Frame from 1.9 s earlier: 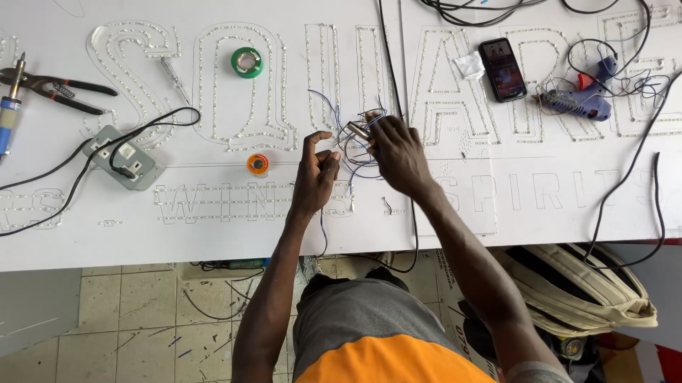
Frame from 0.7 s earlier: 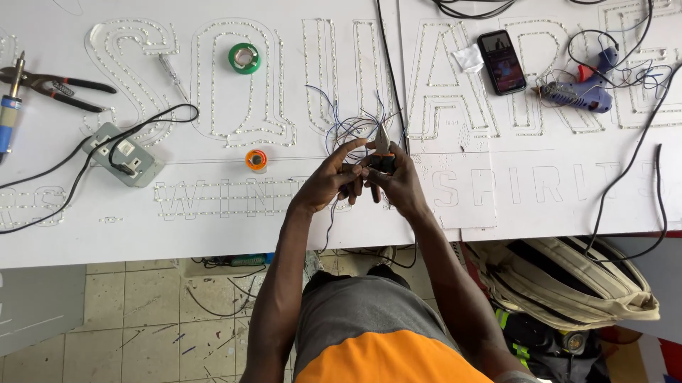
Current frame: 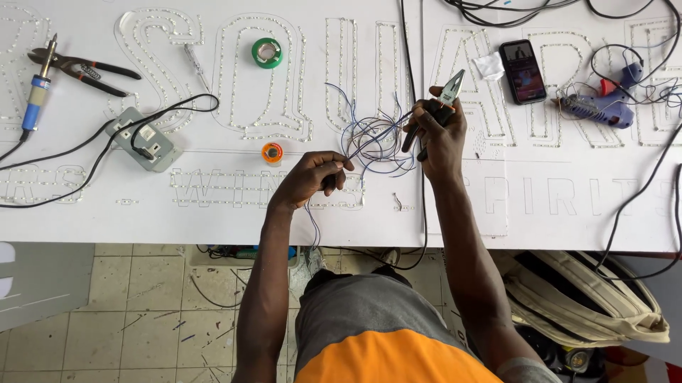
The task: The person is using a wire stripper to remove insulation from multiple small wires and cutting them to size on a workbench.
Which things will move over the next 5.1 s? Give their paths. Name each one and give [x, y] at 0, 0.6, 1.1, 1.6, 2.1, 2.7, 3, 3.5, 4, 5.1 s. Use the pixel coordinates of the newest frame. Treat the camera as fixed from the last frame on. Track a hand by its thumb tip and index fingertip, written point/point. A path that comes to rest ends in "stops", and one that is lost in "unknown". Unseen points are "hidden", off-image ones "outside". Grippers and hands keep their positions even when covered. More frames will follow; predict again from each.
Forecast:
orange and black pliers: [441, 106] [407, 149] [369, 157] [370, 160] [366, 161] [398, 150] [391, 167] [393, 175] [423, 157] [436, 150]
thin blue and brown wire strand: [377, 137] [343, 138] [357, 127] [360, 141] [355, 148] [357, 146] [364, 150] [375, 153] [388, 169] [343, 159]
left hand: [340, 166]/[354, 167] [338, 140]/[349, 135] [349, 146]/[363, 131] [356, 151]/[367, 122] [357, 160]/[368, 126] [353, 153]/[360, 132] [360, 148]/[368, 137] [382, 140]/[389, 133] [383, 160]/[389, 128] [339, 153]/[347, 147]
right hand: [415, 110]/[431, 90] [388, 165]/[400, 144] [355, 177]/[360, 151] [360, 174]/[362, 154] [355, 180]/[359, 167] [408, 165]/[400, 139] [404, 180]/[404, 171] [403, 186]/[401, 176] [399, 173]/[405, 157] [423, 145]/[432, 133]

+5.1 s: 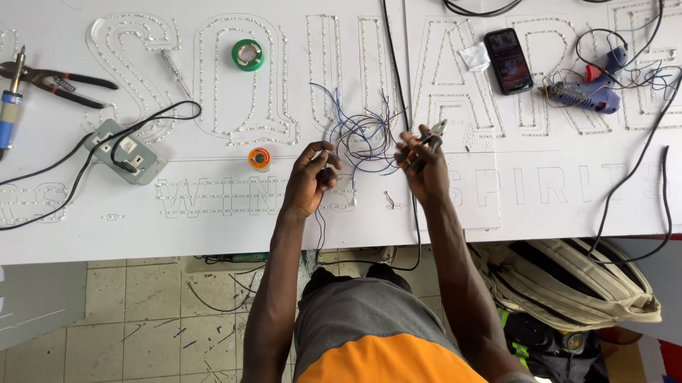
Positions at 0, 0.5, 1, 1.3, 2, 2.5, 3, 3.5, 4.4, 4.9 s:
orange and black pliers: [424, 145] [354, 165] [353, 164] [354, 157] [368, 165] [387, 151] [428, 130] [444, 120] [350, 160] [353, 161]
thin blue and brown wire strand: [330, 160] [342, 149] [341, 155] [342, 149] [348, 162] [364, 162] [378, 155] [384, 149] [340, 148] [337, 153]
left hand: [326, 154]/[334, 147] [338, 157]/[347, 138] [343, 168]/[342, 126] [341, 162]/[344, 128] [345, 160]/[356, 162] [358, 170]/[362, 130] [350, 173]/[359, 174] [354, 172]/[364, 173] [340, 159]/[337, 118] [346, 161]/[336, 136]
right hand: [411, 141]/[420, 127] [356, 191]/[355, 168] [358, 185]/[353, 161] [363, 170]/[357, 155] [387, 174]/[379, 169] [368, 169]/[373, 144] [409, 140]/[415, 123] [423, 126]/[432, 110] [354, 183]/[352, 157] [351, 185]/[352, 156]

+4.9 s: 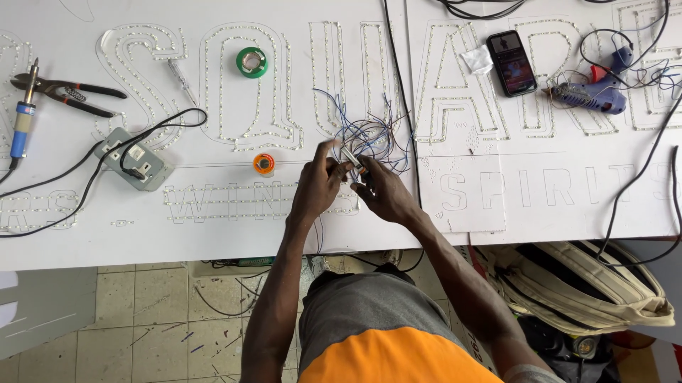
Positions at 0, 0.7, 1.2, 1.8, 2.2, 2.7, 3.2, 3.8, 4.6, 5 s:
orange and black pliers: [357, 165] [361, 140] [378, 175] [385, 178] [380, 144] [433, 105] [408, 131] [351, 152] [355, 157] [353, 147]
thin blue and brown wire strand: [341, 157] [343, 144] [346, 152] [351, 155] [356, 165] [368, 143] [317, 133] [339, 142] [345, 155] [295, 142]
left hand: [351, 165]/[340, 141] [345, 144]/[347, 149] [357, 149]/[357, 154] [362, 146]/[360, 154] [358, 165]/[359, 173] [338, 164]/[348, 166] [319, 147]/[326, 139] [341, 150]/[338, 125] [348, 156]/[347, 167] [287, 139]/[295, 143]
right hand: [355, 189]/[356, 160] [372, 151]/[361, 132] [392, 187]/[381, 178] [387, 191]/[386, 182] [360, 164]/[364, 139] [404, 114]/[416, 96] [394, 140]/[398, 122] [345, 174]/[348, 148] [353, 173]/[353, 154] [358, 155]/[353, 143]

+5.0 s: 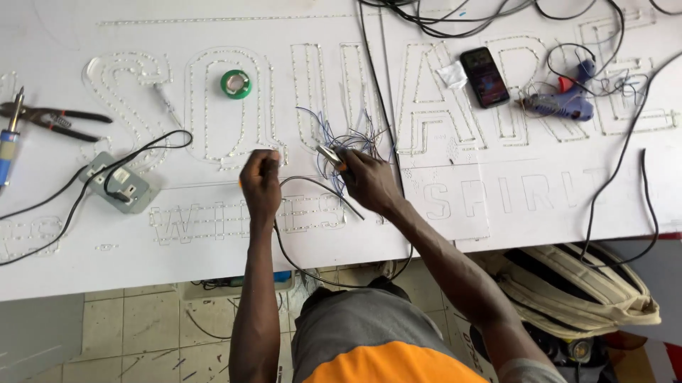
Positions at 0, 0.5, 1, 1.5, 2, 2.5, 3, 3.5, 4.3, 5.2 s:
orange and black pliers: [337, 161] [357, 162] [355, 176] [366, 184] [374, 170] [366, 170] [402, 159] [451, 215] [511, 184] [511, 184]
thin blue and brown wire strand: [279, 157] [301, 156] [333, 157] [344, 165] [330, 139] hidden hidden hidden hidden hidden
long black cable: [409, 250] [409, 250] [409, 250] [409, 250] [409, 250] [320, 201] [345, 179] [462, 236] [594, 238] [436, 265]
left hand: [271, 155]/[279, 159] [299, 157]/[302, 161] [331, 152]/[339, 163] [356, 161]/[356, 168] [329, 139]/[334, 136] [310, 139]/[325, 132] [331, 197]/[340, 196] [370, 208]/[375, 208] [449, 216]/[457, 230] [252, 102]/[271, 95]
right hand: [342, 168]/[336, 156] [360, 179]/[359, 162] [351, 185]/[347, 152] [371, 196]/[357, 166] [374, 187]/[369, 163] [346, 188]/[355, 169] [389, 177]/[396, 165] [445, 234]/[442, 221] [472, 227]/[462, 230] [389, 213]/[387, 231]

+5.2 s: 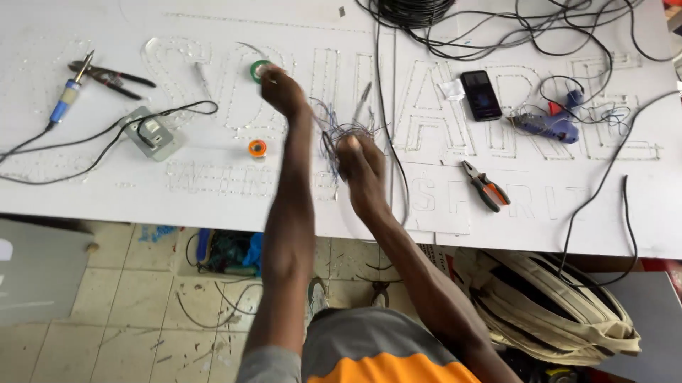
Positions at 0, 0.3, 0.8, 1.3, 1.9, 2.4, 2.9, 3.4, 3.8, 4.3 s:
long black cable: [360, 133] [386, 169] [400, 129] [422, 137] [440, 126] [410, 20] outside [360, 29] [409, 47] [442, 18]
left hand: [266, 70]/[283, 69] [283, 44]/[278, 60] [322, 58]/[336, 67] [425, 121]/[446, 136] [446, 122]/[450, 120] outside outside outside [403, 53]/[399, 46] [464, 95]/[450, 102]
right hand: [350, 138]/[351, 165] [447, 173]/[433, 183] [472, 167]/[467, 170] [478, 147]/[471, 145] [444, 142]/[443, 108] outside/[433, 25] outside [495, 62]/[478, 91] [470, 62]/[452, 71] [489, 1]/[466, 9]

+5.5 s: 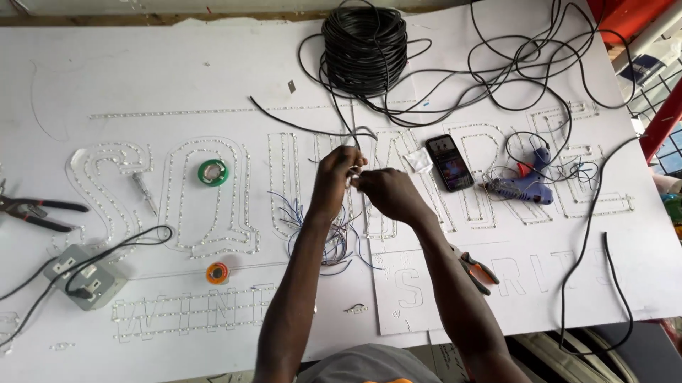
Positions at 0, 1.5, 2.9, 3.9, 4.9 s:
long black cable: [352, 140] [364, 175] [366, 183] stops
short thin blue and brown wire pair: hidden [417, 193] [405, 244] [451, 278] [439, 253]
left hand: [353, 146]/[362, 156] [406, 194]/[409, 191] [349, 232]/[358, 226] [447, 282]/[448, 285] [419, 279]/[427, 280]
right hand: [364, 186]/[364, 190] [439, 205]/[425, 216] [460, 266]/[457, 275] [467, 274]/[453, 264] [470, 247]/[472, 224]

